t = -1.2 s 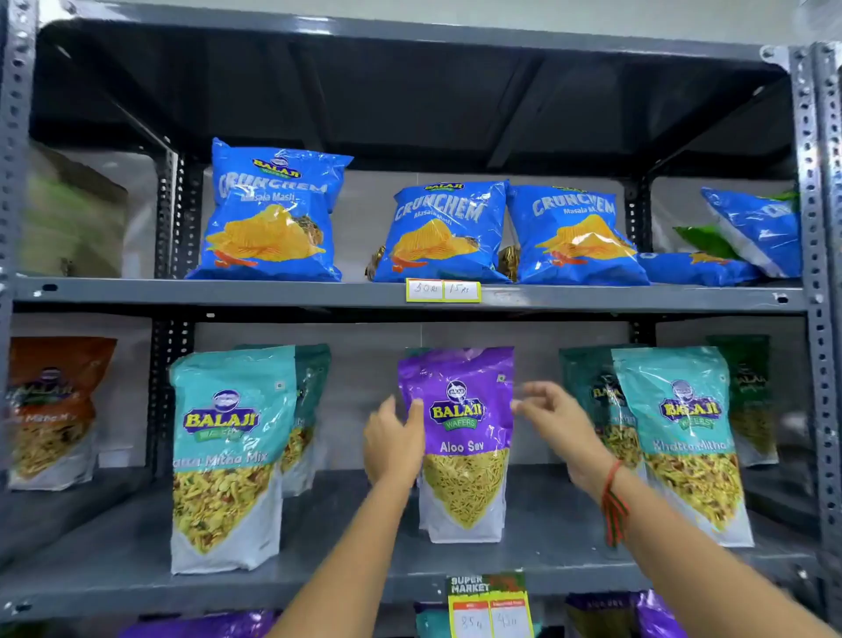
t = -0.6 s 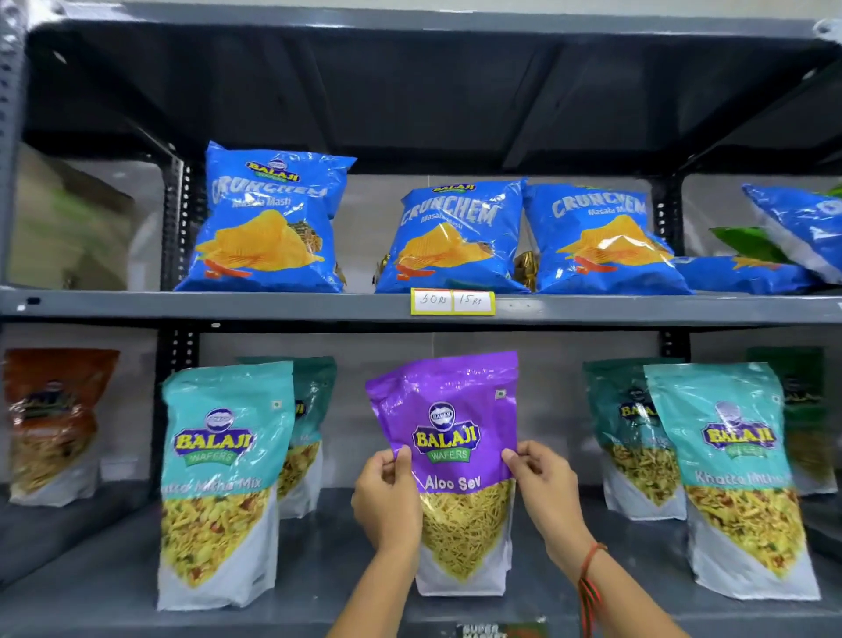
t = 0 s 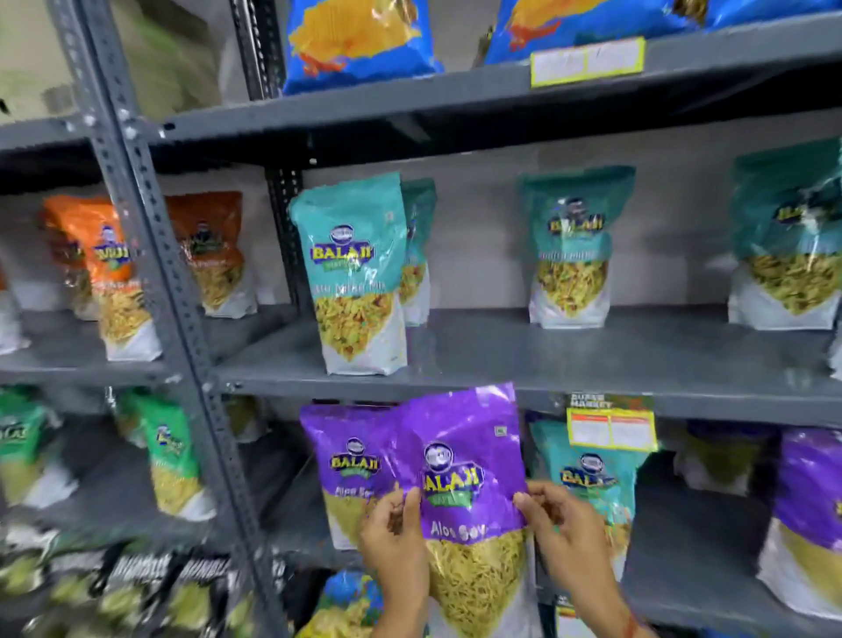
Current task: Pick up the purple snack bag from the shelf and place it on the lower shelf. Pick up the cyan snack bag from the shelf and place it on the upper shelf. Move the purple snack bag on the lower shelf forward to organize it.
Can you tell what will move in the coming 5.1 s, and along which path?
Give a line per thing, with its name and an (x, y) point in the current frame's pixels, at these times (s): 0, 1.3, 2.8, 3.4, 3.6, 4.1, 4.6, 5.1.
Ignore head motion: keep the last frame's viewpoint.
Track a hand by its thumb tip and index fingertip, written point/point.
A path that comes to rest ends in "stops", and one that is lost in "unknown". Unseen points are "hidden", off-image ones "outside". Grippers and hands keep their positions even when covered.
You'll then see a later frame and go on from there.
purple Balaji Aloo Sev snack bag: (467, 516) (471, 465) (471, 465) (471, 465) (471, 465) (471, 465) (471, 465) (470, 474)
cyan Balaji Khatta Mitha snack bag: (592, 493) (586, 501) (575, 283) (572, 284) (583, 284) (594, 281) stops
left hand: (416, 486)/(414, 494) (566, 482)/(553, 492) (545, 240)/(530, 277) (561, 359)/(538, 332) (575, 358)/(547, 333) (542, 334)/(501, 312) (454, 528)/(433, 522) (475, 543)/(452, 524)
right hand: (516, 504)/(510, 507) (620, 494)/(614, 494) (625, 253)/(618, 270) (580, 366)/(593, 310) (598, 368)/(602, 313) (602, 323)/(647, 284) (495, 548)/(511, 514) (494, 558)/(500, 526)

